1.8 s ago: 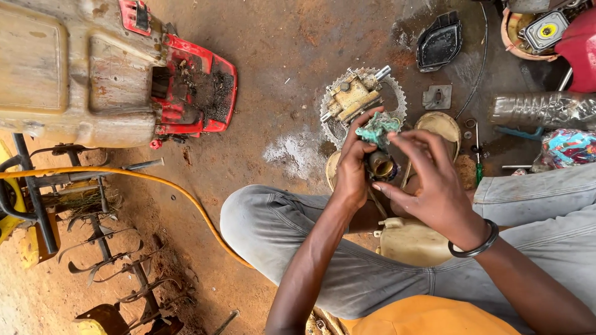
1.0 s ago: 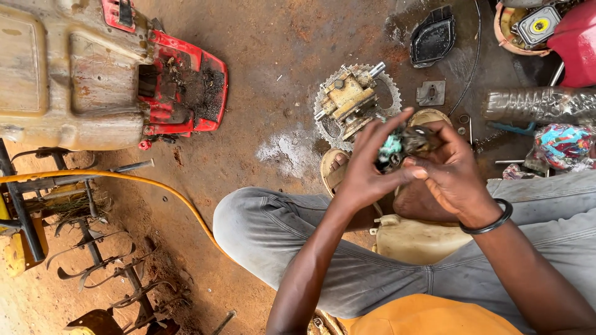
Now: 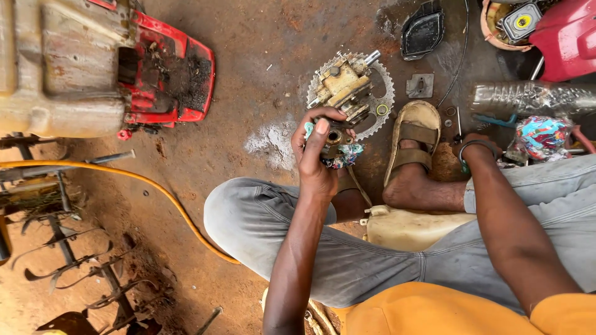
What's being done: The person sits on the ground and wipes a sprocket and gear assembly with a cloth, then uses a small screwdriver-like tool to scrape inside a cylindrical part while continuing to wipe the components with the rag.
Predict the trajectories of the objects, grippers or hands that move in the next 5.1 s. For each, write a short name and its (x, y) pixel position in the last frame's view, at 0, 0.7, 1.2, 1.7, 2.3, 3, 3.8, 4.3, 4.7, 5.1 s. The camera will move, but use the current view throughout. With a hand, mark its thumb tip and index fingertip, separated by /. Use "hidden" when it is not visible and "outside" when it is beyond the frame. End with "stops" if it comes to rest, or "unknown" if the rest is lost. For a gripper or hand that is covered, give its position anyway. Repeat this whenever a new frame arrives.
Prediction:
flanged cylindrical metal part: (333, 140) (332, 136) (318, 156) (314, 160) (312, 155) (342, 159) (332, 181) (343, 220) (340, 213) (340, 200)
teal patterned rag: (339, 153) (320, 127) (308, 147) (312, 151) (311, 146) (345, 171) (330, 170) (340, 191) (343, 195) (342, 180)
green-handled screwdriver: (461, 144) hidden (345, 202) (355, 197) (349, 209) (402, 184) (347, 85) (347, 84) (397, 125) (416, 205)
left hand: (323, 128)/(337, 117) (338, 116)/(346, 116) (318, 131)/(326, 131) (325, 140)/(332, 139) (316, 135)/(315, 130) (334, 140)/(339, 139) (330, 164)/(332, 150) (328, 216)/(344, 198) (347, 226)/(356, 209) (358, 194)/(357, 184)
right hand: (456, 149)/(471, 146) (472, 156)/(454, 122) (434, 185)/(408, 158) (423, 190)/(403, 167) (368, 208)/(351, 183) (372, 155)/(370, 134) (357, 97)/(356, 91) (359, 96)/(360, 88) (414, 122)/(404, 102) (466, 206)/(425, 186)

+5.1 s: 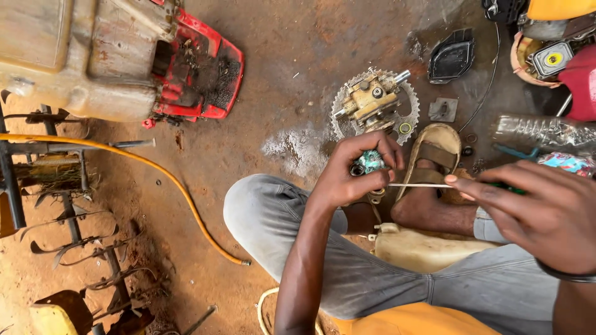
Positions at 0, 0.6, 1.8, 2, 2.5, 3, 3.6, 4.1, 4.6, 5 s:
flanged cylindrical metal part: (368, 181) (367, 148) (371, 170) (373, 166) (369, 166) (370, 152) (352, 153) (347, 150) (347, 155) (372, 163)
teal patterned rag: (372, 161) (371, 140) (499, 132) (405, 190) (428, 194) (383, 167) (368, 169) (358, 193) (386, 190) (371, 179)
green-handled screwdriver: (452, 186) (445, 169) (499, 160) (512, 158) stops
left hand: (387, 176)/(386, 167) (386, 143)/(387, 136) (384, 171)/(396, 101) (391, 166)/(399, 114) (383, 159)/(387, 121) (360, 119)/(366, 114) (322, 125)/(346, 117) (294, 133)/(335, 115) (292, 141)/(336, 109) (356, 194)/(348, 101)
right hand: (491, 205)/(452, 180) (476, 178)/(462, 165) (487, 143)/(505, 120) (410, 199)/(403, 173) (421, 185)/(422, 178) (385, 187)/(382, 170) (383, 186)/(375, 167) (370, 194)/(360, 178) (392, 186)/(379, 171) (381, 196)/(378, 180)

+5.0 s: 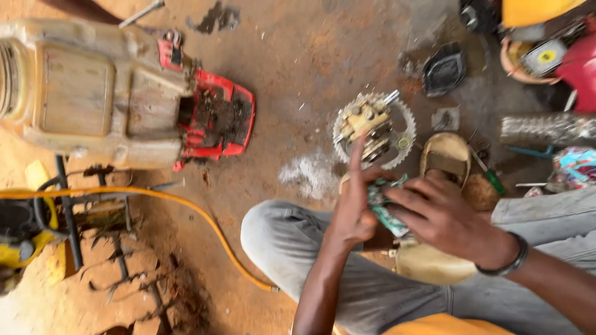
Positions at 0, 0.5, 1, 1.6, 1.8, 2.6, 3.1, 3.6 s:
flanged cylindrical metal part: (377, 188) (387, 191) (379, 196) (365, 167) (356, 157) (362, 147) (372, 132) (415, 73)
teal patterned rag: (386, 205) (413, 216) (442, 190) (489, 136) (463, 155) (418, 139) (405, 125) (446, 94)
left hand: (362, 218)/(352, 133) (375, 196)/(392, 124) (332, 164)/(375, 113) (349, 128)/(375, 139) (359, 141)/(360, 134) (383, 141)/(373, 136) (384, 131)/(387, 123) (414, 91)/(415, 68)
right hand: (399, 221)/(392, 205) (412, 230)/(405, 207) (435, 202)/(432, 180) (486, 143)/(495, 133) (467, 154)/(468, 146) (416, 147)/(417, 127) (398, 132)/(406, 118) (446, 78)/(450, 68)

